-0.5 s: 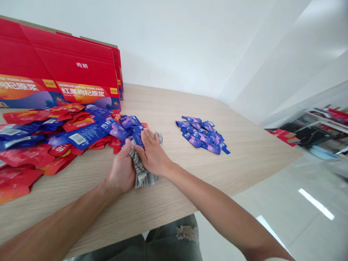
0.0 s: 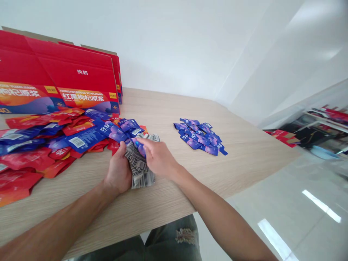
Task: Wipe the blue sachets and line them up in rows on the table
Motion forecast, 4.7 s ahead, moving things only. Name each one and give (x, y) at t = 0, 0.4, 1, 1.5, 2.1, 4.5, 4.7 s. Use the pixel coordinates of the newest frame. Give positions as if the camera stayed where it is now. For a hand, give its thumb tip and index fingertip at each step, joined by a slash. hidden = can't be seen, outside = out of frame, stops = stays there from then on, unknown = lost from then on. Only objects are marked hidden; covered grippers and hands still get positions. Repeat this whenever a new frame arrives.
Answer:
striped grey cloth: (141, 167) (141, 168) (140, 169) (142, 168) (140, 167) (148, 161) (148, 162)
blue sachet: (141, 147) (139, 146) (129, 145) (140, 144) (140, 146) (129, 127) (129, 127)
left hand: (128, 143)/(146, 135) (128, 140)/(145, 134) (128, 142)/(146, 136) (129, 141)/(146, 135) (126, 142)/(145, 137) (134, 141)/(153, 139) (136, 141)/(153, 140)
right hand: (144, 147)/(133, 138) (140, 142)/(137, 131) (139, 155)/(131, 147) (146, 143)/(140, 141) (141, 142)/(137, 142) (266, 143)/(250, 133) (227, 106)/(195, 116)

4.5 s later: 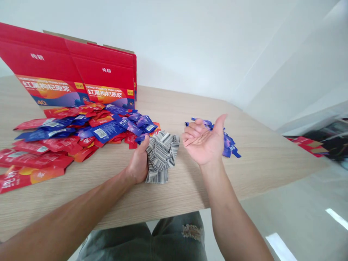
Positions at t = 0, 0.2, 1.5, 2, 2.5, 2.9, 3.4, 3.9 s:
blue sachet: hidden hidden hidden hidden (200, 138) (193, 133) (183, 133) (168, 133)
right hand: (288, 148)/(270, 136) (248, 106)/(212, 115) unknown

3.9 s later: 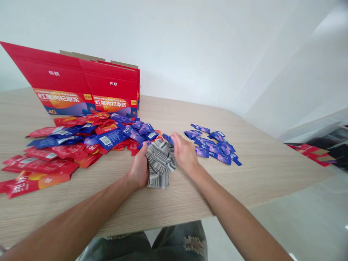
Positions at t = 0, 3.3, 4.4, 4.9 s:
striped grey cloth: (160, 162) (168, 162) (152, 168) (167, 156)
blue sachet: (169, 139) (155, 163) (158, 148) (148, 147)
left hand: (148, 143)/(165, 143) (148, 144)/(161, 145) (146, 142)/(163, 139) (146, 148)/(156, 137)
right hand: (170, 138)/(165, 136) (343, 146)/(303, 117) (164, 148)/(163, 137) (141, 159)/(149, 147)

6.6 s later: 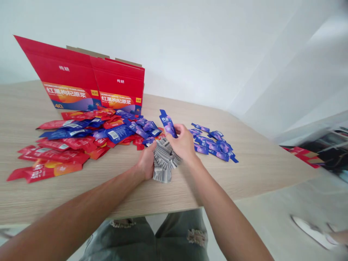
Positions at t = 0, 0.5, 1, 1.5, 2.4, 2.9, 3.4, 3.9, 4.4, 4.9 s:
striped grey cloth: (165, 159) (165, 159) (166, 160) (166, 157) (159, 172) (168, 150) (168, 149) (170, 150) (161, 164) (164, 148)
blue sachet: (168, 125) (145, 129) stops
blue sachet: (200, 149) (200, 149) (200, 149) (191, 136) (160, 155) (153, 147) (153, 147) (155, 148) (159, 147) (153, 149)
left hand: (157, 143)/(168, 142) (158, 143)/(168, 144) (159, 143)/(170, 145) (158, 142)/(169, 142) (164, 152)/(164, 144) (152, 140)/(160, 138) (148, 138)/(161, 136) (157, 142)/(162, 138) (153, 139)/(162, 138) (147, 136)/(159, 136)
right hand: (165, 134)/(170, 127) (197, 101)/(188, 122) (210, 113)/(204, 123) (191, 138)/(187, 131) (166, 144)/(162, 136) (144, 155)/(149, 140) (143, 156)/(151, 138) (148, 151)/(150, 137) (159, 151)/(163, 127) (150, 159)/(148, 141)

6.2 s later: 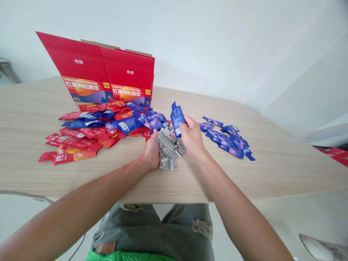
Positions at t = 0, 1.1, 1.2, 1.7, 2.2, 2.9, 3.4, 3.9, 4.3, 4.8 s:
striped grey cloth: (170, 150) (173, 148) (173, 149) (174, 148) (170, 157) (169, 153) (168, 154) (175, 145) (171, 153) (170, 156)
blue sachet: (178, 120) (156, 123) (156, 123) (156, 123) (156, 123) (156, 123) (156, 123) (156, 123) (156, 123) hidden
blue sachet: (219, 138) (213, 136) (214, 135) (214, 127) (164, 130) (172, 142) (172, 139) (168, 150) (183, 129) (152, 122)
left hand: (157, 130)/(171, 129) (161, 132)/(172, 132) (161, 132)/(173, 132) (161, 132)/(174, 132) (161, 130)/(174, 129) (159, 131)/(176, 130) (160, 131)/(177, 128) (159, 132)/(174, 133) (160, 131)/(177, 133) (162, 129)/(171, 129)
right hand: (177, 123)/(170, 116) (217, 142)/(214, 135) (219, 142)/(215, 136) (218, 130)/(216, 131) (159, 134)/(162, 127) (175, 150)/(170, 140) (172, 143)/(169, 133) (164, 170)/(163, 145) (186, 127)/(180, 123) (150, 120)/(151, 118)

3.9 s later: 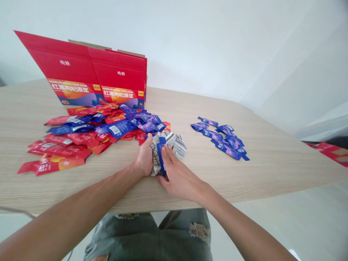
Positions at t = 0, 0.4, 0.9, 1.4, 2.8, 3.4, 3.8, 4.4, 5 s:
striped grey cloth: (170, 148) (166, 156) (165, 159) (169, 154) (159, 154) (160, 152) (158, 156) (168, 154) (165, 158)
blue sachet: (162, 154) (176, 133) (145, 124) (147, 124) (147, 124) hidden hidden hidden hidden
blue sachet: (200, 127) (200, 127) (200, 127) (197, 124) (161, 132) (166, 130) (157, 135) (173, 122) (149, 115)
left hand: (152, 135)/(169, 135) (154, 134)/(171, 135) (155, 132)/(166, 131) (158, 135)/(172, 136) (149, 130)/(165, 127) (148, 129)/(166, 125) (149, 131)/(166, 128) (156, 133)/(173, 132) (159, 133)/(169, 132)
right hand: (159, 174)/(157, 148) (179, 129)/(173, 125) (143, 123)/(145, 121) (187, 125)/(200, 120) (153, 143)/(156, 128) (172, 133)/(169, 124) (156, 143)/(154, 136) (176, 124)/(175, 125) (150, 117)/(151, 115)

